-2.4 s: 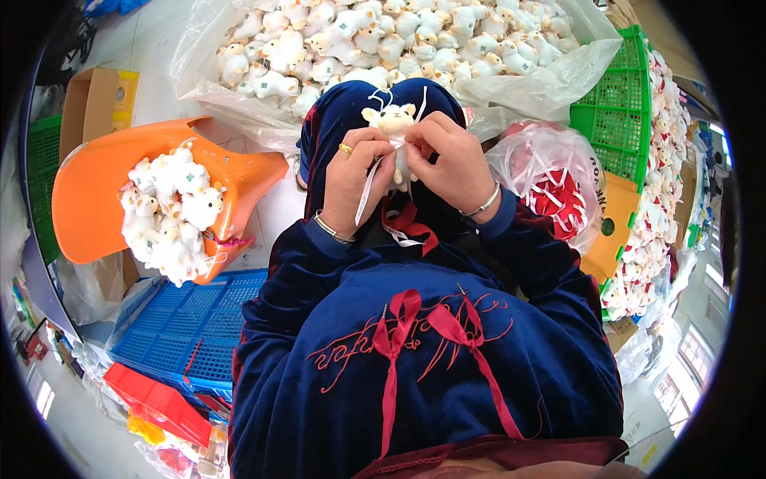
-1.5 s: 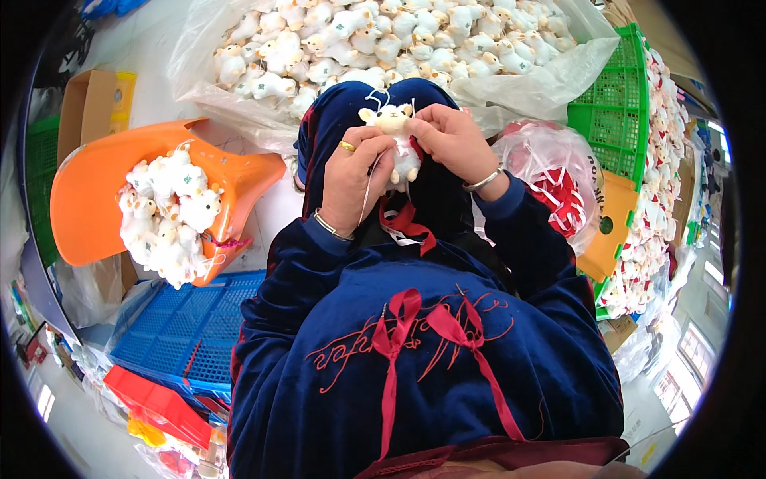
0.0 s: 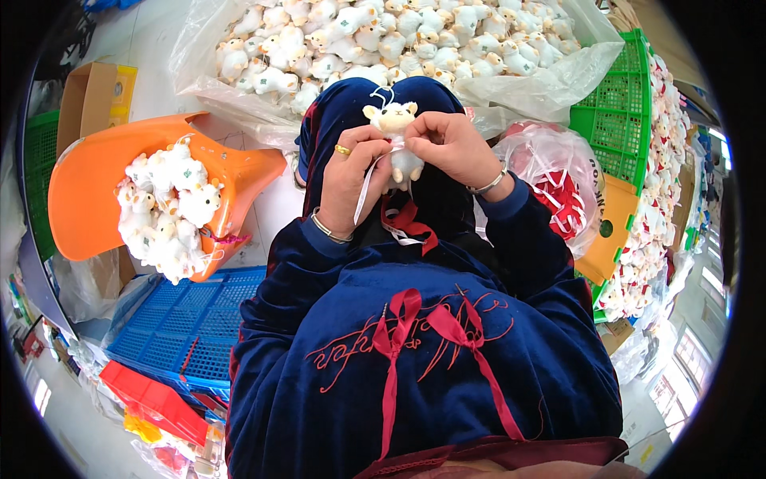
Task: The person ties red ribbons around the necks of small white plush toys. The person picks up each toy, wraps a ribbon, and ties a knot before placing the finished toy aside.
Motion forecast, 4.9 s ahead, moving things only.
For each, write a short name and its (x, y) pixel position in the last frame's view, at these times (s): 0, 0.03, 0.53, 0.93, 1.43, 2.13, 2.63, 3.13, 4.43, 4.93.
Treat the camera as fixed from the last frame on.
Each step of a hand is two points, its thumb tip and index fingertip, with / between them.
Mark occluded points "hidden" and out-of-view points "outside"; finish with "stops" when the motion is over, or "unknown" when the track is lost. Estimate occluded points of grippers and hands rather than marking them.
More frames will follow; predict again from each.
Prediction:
red ribbon with white ends: (397, 141) (397, 141) (398, 140) (393, 143) (390, 144) (405, 137) (408, 139) (405, 139) (410, 135) (413, 137)
left hand: (388, 158)/(387, 147) (388, 158)/(387, 147) (375, 157)/(379, 147) (374, 164)/(374, 156) (385, 161)/(379, 163) (390, 130)/(395, 131) (402, 144)/(403, 144) stops
right hand: (409, 141)/(410, 143) (411, 139)/(412, 141) (417, 131)/(425, 133) (401, 139)/(435, 137) (400, 141)/(434, 137) (403, 141)/(418, 130) (410, 141)/(411, 135) (414, 134)/(415, 138) (417, 123)/(417, 128) (427, 124)/(433, 127)

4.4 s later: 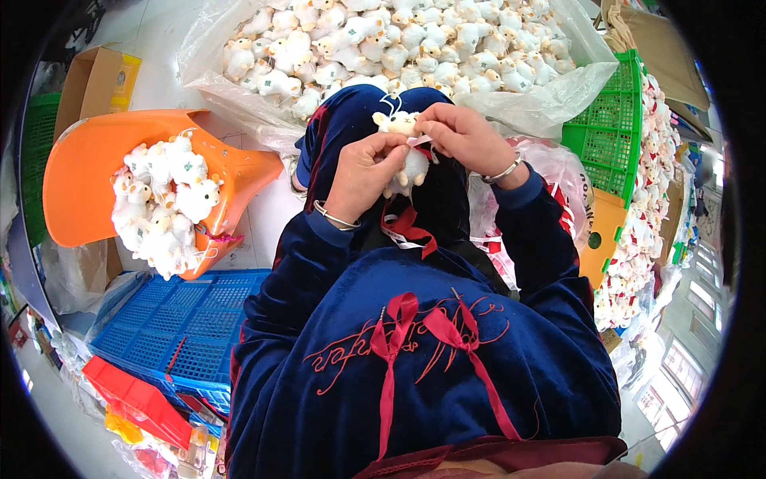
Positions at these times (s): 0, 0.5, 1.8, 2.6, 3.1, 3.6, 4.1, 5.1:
right hand: (421, 131)/(420, 137) (430, 134)/(434, 137) (422, 137)/(423, 143) (421, 153)/(417, 149) (414, 150)/(417, 143) stops

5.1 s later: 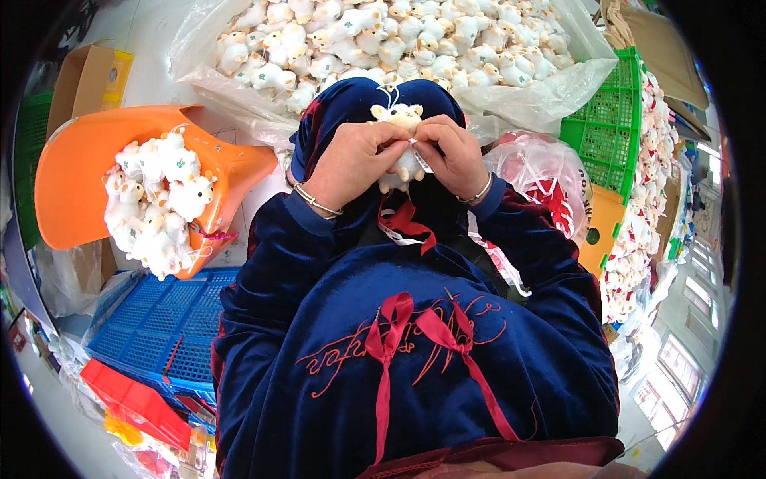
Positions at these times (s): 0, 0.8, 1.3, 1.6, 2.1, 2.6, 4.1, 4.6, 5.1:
left hand: (404, 145)/(405, 141) (400, 148)/(392, 145) (394, 152)/(388, 150) (400, 153)/(395, 142) (403, 154)/(399, 146) (398, 154)/(396, 147) (402, 150)/(400, 139) (402, 151)/(400, 139) (393, 158)/(386, 151)
right hand: (413, 145)/(419, 136) (420, 148)/(424, 140) (431, 152)/(432, 143) (438, 143)/(431, 153) (425, 149)/(425, 152) (439, 131)/(436, 125) (426, 151)/(433, 145) (419, 147)/(417, 139) (421, 139)/(423, 141)

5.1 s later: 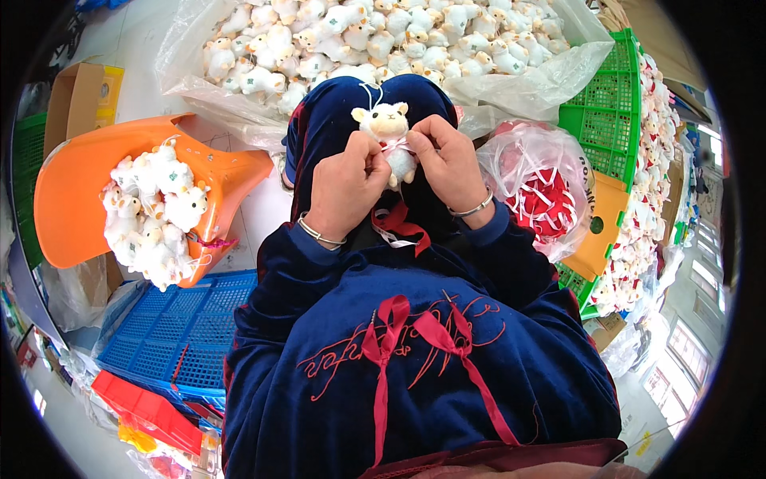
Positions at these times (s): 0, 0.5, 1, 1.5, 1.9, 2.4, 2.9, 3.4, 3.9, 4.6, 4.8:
left hand: (382, 157)/(375, 151) (367, 144)/(364, 151) (386, 152)/(375, 150) (369, 150)/(365, 138) (376, 143)/(369, 136) (377, 149)/(374, 163) (383, 148)/(381, 152) (396, 156)/(387, 159) (401, 151)/(388, 159) (392, 157)/(385, 163) (392, 156)/(385, 163)
right hand: (410, 136)/(413, 138) (414, 133)/(414, 137) (411, 139)/(414, 141) (406, 145)/(411, 144) (405, 145)/(408, 142) (405, 147)/(409, 144) (409, 143)/(413, 142) (412, 151)/(411, 150) (445, 135)/(441, 131) (408, 145)/(410, 143) (405, 146)/(408, 145)

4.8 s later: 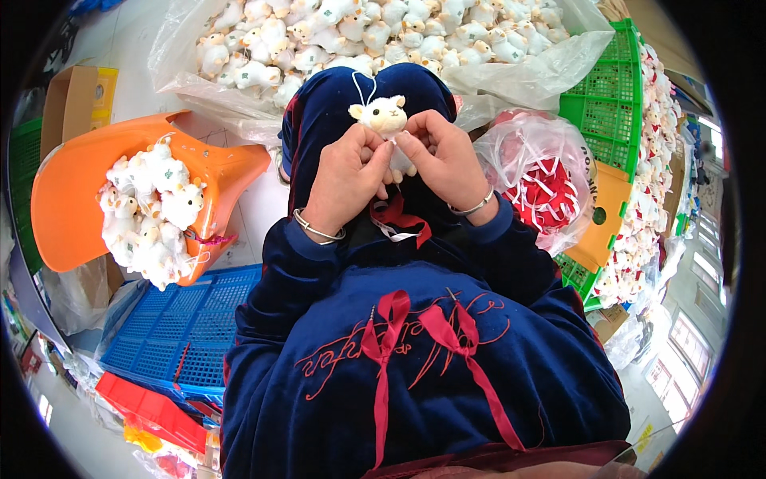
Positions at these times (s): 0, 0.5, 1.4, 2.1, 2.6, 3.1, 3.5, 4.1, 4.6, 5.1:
red ribbon with white ends: (393, 139) (390, 144) (391, 140) (388, 141) (389, 146) (394, 145) (393, 144) (395, 142) (391, 141) (400, 163)
left hand: (390, 147)/(382, 154) (378, 148)/(375, 155) (384, 148)/(364, 147) (377, 147)/(371, 148) (376, 150)/(365, 155) (381, 147)/(374, 156) (379, 141)/(379, 152) (382, 139)/(378, 148) (373, 143)/(374, 148) (392, 184)/(374, 154)
right hand: (403, 136)/(406, 135) (403, 130)/(408, 136) (405, 140)/(401, 138) (398, 152)/(406, 158) (400, 156)/(407, 166) (402, 161)/(415, 169) (403, 158)/(417, 165) (400, 156)/(414, 162) (408, 152)/(412, 156) (390, 171)/(393, 132)

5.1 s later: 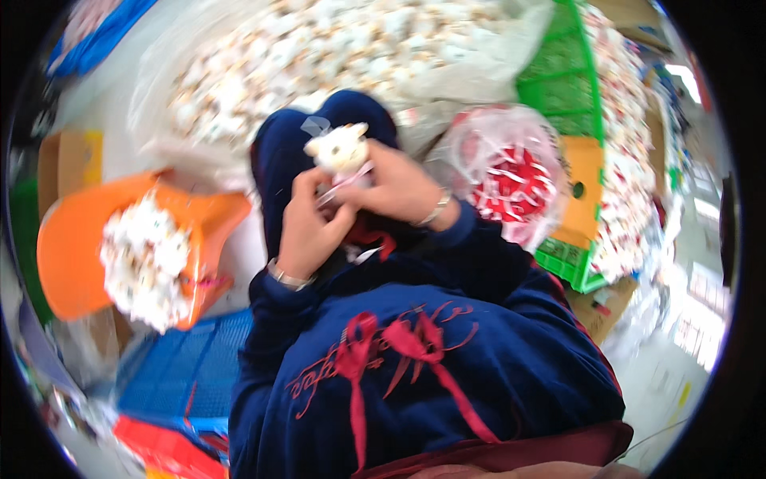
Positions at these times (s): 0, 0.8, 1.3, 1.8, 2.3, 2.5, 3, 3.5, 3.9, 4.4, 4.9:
red ribbon with white ends: (373, 237) (336, 215) (355, 209) (393, 167) (352, 167) (350, 179) (337, 194) (323, 189) (335, 173) (339, 190) (340, 188)
left hand: (349, 202)/(328, 179) (305, 182)/(313, 172) (352, 232)/(340, 194) (369, 217)/(368, 221) (312, 206)/(320, 189) (311, 206)/(317, 188) (312, 202)/(319, 189) (302, 194)/(310, 180) (269, 206)/(264, 194) (310, 197)/(310, 185) (308, 204)/(317, 195)
right hand: (341, 190)/(340, 154) (359, 240)/(353, 197) (354, 223)/(354, 220) (448, 106)/(438, 130) (473, 104)/(458, 114) (473, 102)/(460, 99) (349, 208)/(345, 198) (325, 201)/(316, 190) (321, 178)/(326, 178) (324, 190)/(311, 182) (313, 187)/(291, 169)

